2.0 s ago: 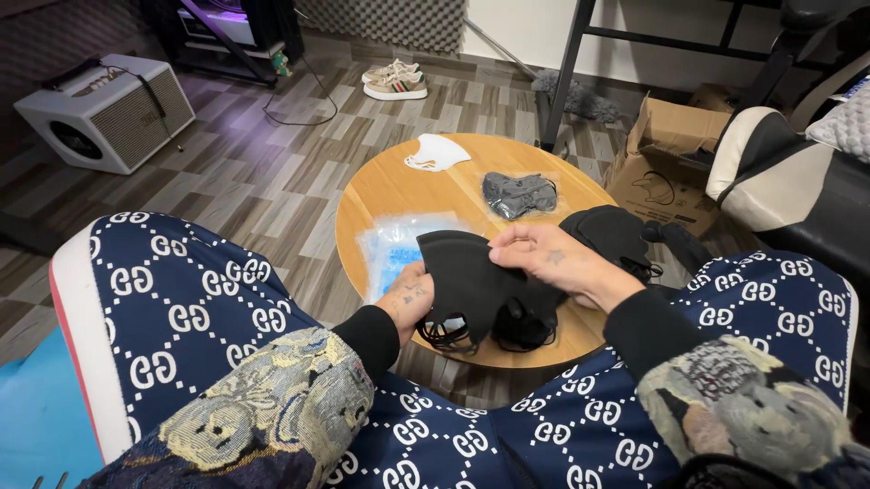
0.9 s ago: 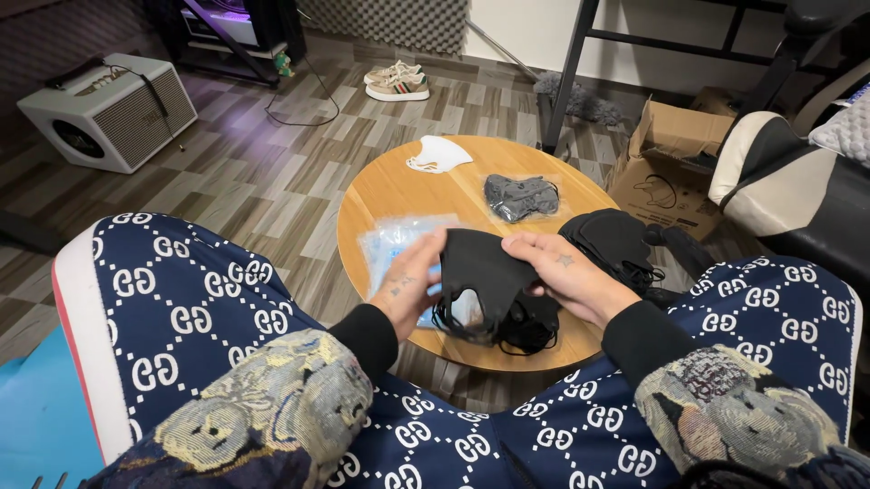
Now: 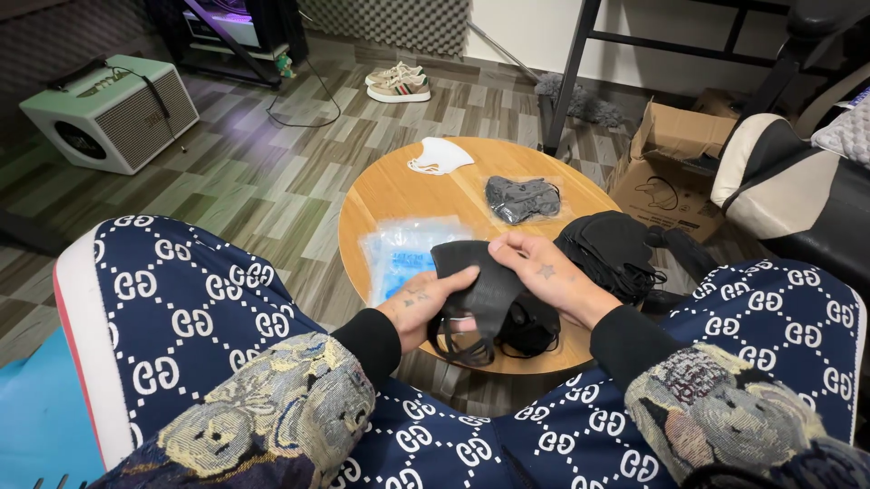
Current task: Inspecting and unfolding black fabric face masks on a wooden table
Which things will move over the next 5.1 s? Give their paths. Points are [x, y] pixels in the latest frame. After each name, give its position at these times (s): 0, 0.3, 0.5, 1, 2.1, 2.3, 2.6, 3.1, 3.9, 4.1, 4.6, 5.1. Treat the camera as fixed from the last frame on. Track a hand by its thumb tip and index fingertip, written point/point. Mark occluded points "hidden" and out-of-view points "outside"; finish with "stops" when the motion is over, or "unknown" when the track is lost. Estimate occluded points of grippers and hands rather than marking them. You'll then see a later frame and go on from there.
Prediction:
stack of black face masks: [477, 284] [453, 283] [453, 283] [452, 282] [463, 297] [467, 295] [478, 284] [483, 279] [477, 283] [454, 278] stops
black face mask: hidden [521, 285] [521, 285] [524, 282] [487, 278] [488, 278] hidden hidden hidden hidden hidden hidden
black face mask: hidden hidden hidden hidden hidden hidden hidden hidden hidden [520, 287] [520, 287] [531, 272]
left hand: [483, 260]/[482, 282] [458, 264]/[450, 277] [463, 262]/[450, 270] [460, 264]/[447, 269] [479, 257]/[478, 268] [479, 251]/[484, 277] [466, 244]/[475, 273] [439, 230]/[454, 226] [482, 266]/[481, 283] [459, 264]/[454, 278] [457, 264]/[456, 275] [462, 259]/[455, 272]
right hand: [489, 246]/[481, 255] [524, 262]/[525, 257] [540, 286]/[547, 262] [547, 279]/[555, 263] [504, 260]/[509, 255] [504, 263]/[509, 258] [502, 257]/[508, 248] [507, 252]/[496, 259] [497, 250]/[491, 257] [517, 263]/[520, 262] [533, 296]/[543, 259] [547, 249]/[548, 241]

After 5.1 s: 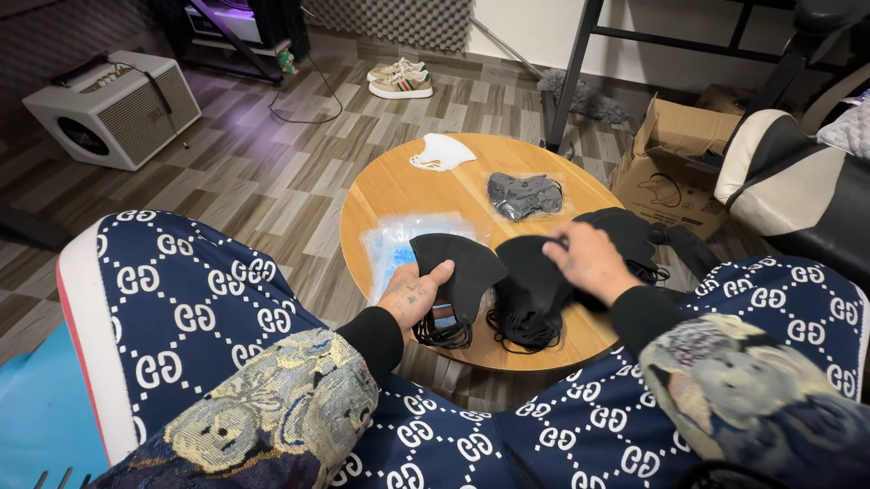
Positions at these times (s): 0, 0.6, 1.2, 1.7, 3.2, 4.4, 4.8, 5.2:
stack of black face masks: [455, 274] [447, 277] [475, 277] [488, 271] [457, 280] [455, 295] [473, 288] [480, 282]
black face mask: [533, 269] [482, 275] [490, 268] hidden hidden hidden hidden hidden
black face mask: hidden hidden hidden hidden [527, 285] [478, 275] [486, 273] hidden
left hand: [464, 256]/[456, 269] [463, 252]/[465, 267] [454, 216]/[476, 257] [450, 219]/[459, 224] [455, 262]/[451, 268] [468, 258]/[466, 260] [471, 245]/[476, 263] [473, 250]/[478, 267]
right hand: [549, 246]/[550, 238] [507, 262]/[495, 266] [509, 252]/[519, 239] [514, 239]/[503, 247] [543, 296]/[560, 268] [507, 260]/[505, 253] [505, 253]/[513, 251] [503, 248]/[503, 241]

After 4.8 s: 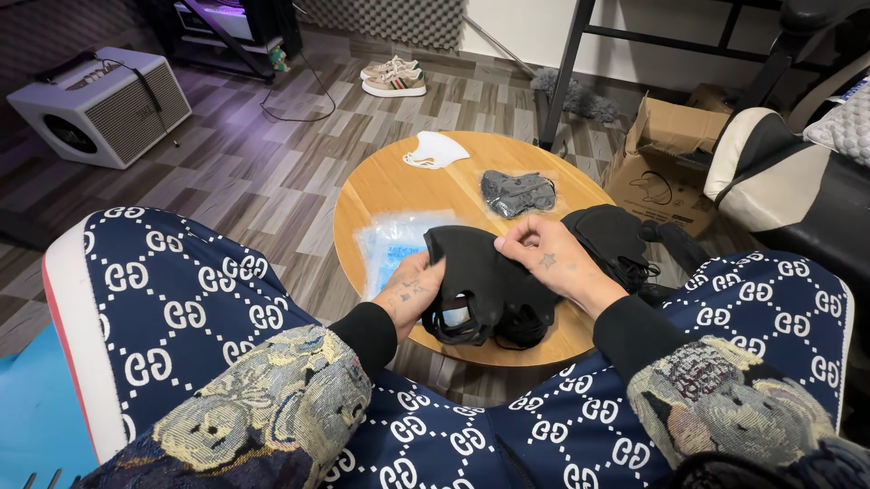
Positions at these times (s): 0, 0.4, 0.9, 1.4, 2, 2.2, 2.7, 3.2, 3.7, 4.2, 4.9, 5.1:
stack of black face masks: [466, 283] [473, 277] [481, 268] [482, 270] [448, 273] [449, 274] [451, 275] [451, 271] [451, 286] [469, 278] [480, 264] [477, 270]
black face mask: hidden hidden hidden hidden [517, 282] [517, 282] [525, 276] [555, 268] [481, 267] [488, 265] hidden hidden
left hand: [465, 239]/[469, 258] [466, 244]/[472, 262] [437, 217]/[453, 212] [464, 228]/[470, 245] [447, 258]/[445, 268] [448, 259]/[445, 268] [451, 261]/[449, 268] [452, 253]/[447, 263] [469, 257]/[467, 274] [465, 232]/[476, 264] [434, 212]/[449, 217] [434, 217]/[453, 216]
right hand: [498, 248]/[507, 246] [496, 242]/[496, 236] [501, 234]/[487, 243] [498, 234]/[488, 238] [530, 289]/[539, 258] [532, 298]/[543, 259] [546, 268]/[551, 260] [566, 237]/[560, 238] [500, 248]/[497, 241] [499, 244]/[505, 239] [504, 235]/[497, 249] [496, 241]/[487, 259]

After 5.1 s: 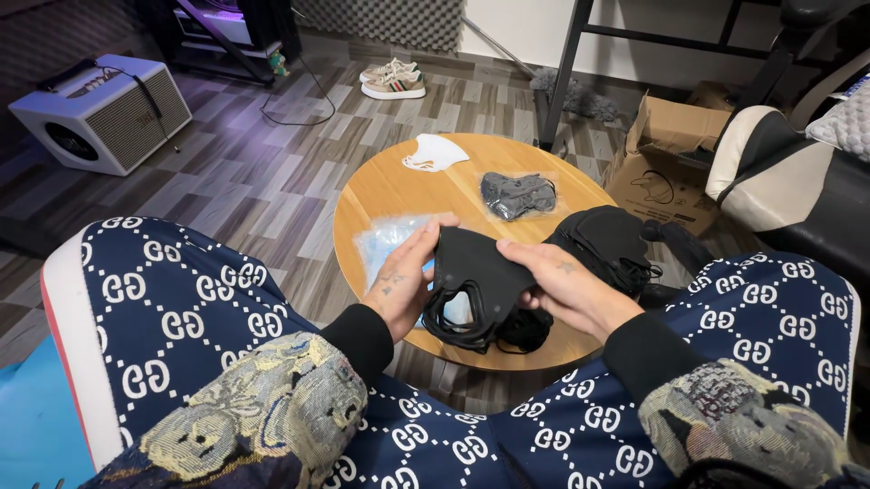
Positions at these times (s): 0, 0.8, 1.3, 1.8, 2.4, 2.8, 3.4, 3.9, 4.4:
stack of black face masks: [477, 276] [458, 276] [452, 275] [453, 273] [452, 267] [451, 288] [480, 279] stops
black face mask: hidden hidden [519, 286] [524, 284] [544, 290] [479, 270] hidden hidden hidden
left hand: [433, 223]/[453, 221] [461, 261]/[452, 274] [454, 260]/[451, 273] [454, 261]/[450, 274] [454, 255]/[452, 267] [472, 259]/[469, 270] [476, 252]/[481, 273] [439, 222]/[454, 218] [471, 246]/[477, 261]
right hand: [496, 246]/[488, 264] [508, 247]/[505, 260] [537, 294]/[545, 261] [543, 278]/[554, 265] [565, 261]/[551, 265] [508, 255]/[509, 248] [510, 250]/[514, 246] [503, 241]/[492, 256] [487, 239]/[481, 248]

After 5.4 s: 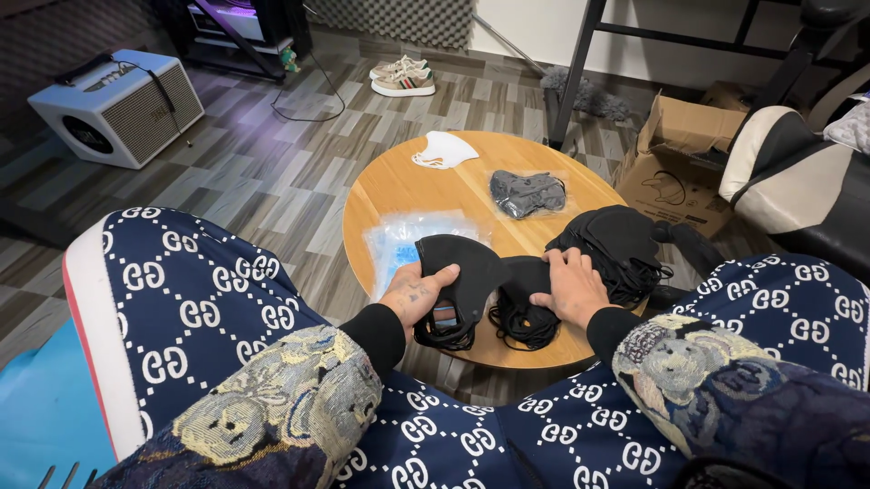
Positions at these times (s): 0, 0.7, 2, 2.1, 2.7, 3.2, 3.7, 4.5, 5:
stack of black face masks: [459, 276] [459, 268] [485, 276] [485, 274] [485, 273] [485, 279] [458, 269] [458, 265] [456, 281]
black face mask: [525, 281] [564, 253] [494, 268] hidden hidden hidden hidden hidden hidden
black face mask: hidden hidden hidden hidden hidden hidden [525, 282] [552, 269] [486, 270]
left hand: [464, 264]/[457, 269] [465, 257]/[460, 263] [484, 247]/[487, 271] [482, 250]/[490, 272] [445, 219]/[463, 218] [484, 261]/[481, 275] [458, 256]/[452, 266] [459, 254]/[451, 261] [473, 257]/[471, 264]
right hand: [534, 298]/[547, 259] [582, 234]/[581, 227] [500, 252]/[507, 238] [499, 242]/[500, 240] [501, 245]/[490, 263] [489, 244]/[487, 257] [537, 299]/[543, 258] [569, 248]/[568, 247] [506, 248]/[501, 249]

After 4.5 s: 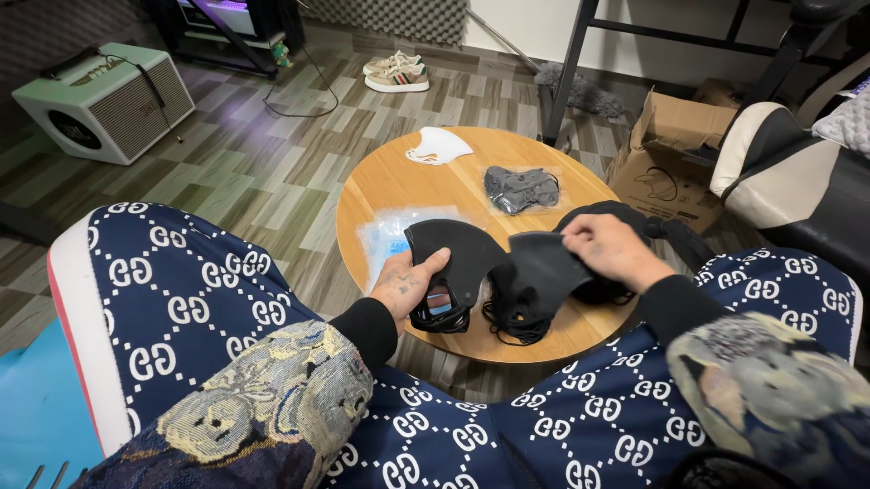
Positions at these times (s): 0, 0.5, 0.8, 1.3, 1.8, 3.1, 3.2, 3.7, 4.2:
stack of black face masks: [453, 261] [451, 277] [461, 279] [480, 271] [484, 274] [503, 276] [503, 286] [487, 296] [530, 249]
black face mask: [546, 265] [481, 265] [484, 264] hidden hidden hidden hidden hidden hidden
clear plastic bag with blue print: [390, 243] [390, 243] [390, 243] [390, 243] [390, 243] [390, 243] [390, 243] [429, 268] [452, 289]
left hand: [454, 249]/[446, 257] [468, 253]/[466, 260] [478, 254]/[476, 268] [482, 248]/[480, 265] [480, 258]/[467, 253] [394, 278]/[365, 270] [395, 278]/[366, 270] [405, 265]/[397, 260] [439, 250]/[434, 246]
right hand: [563, 243]/[562, 242] [501, 243]/[496, 244] [501, 240]/[507, 235] [499, 240]/[506, 238] [497, 241]/[500, 241] [508, 255]/[515, 267] [504, 265]/[514, 277] [490, 280]/[500, 290] [522, 233]/[531, 235]

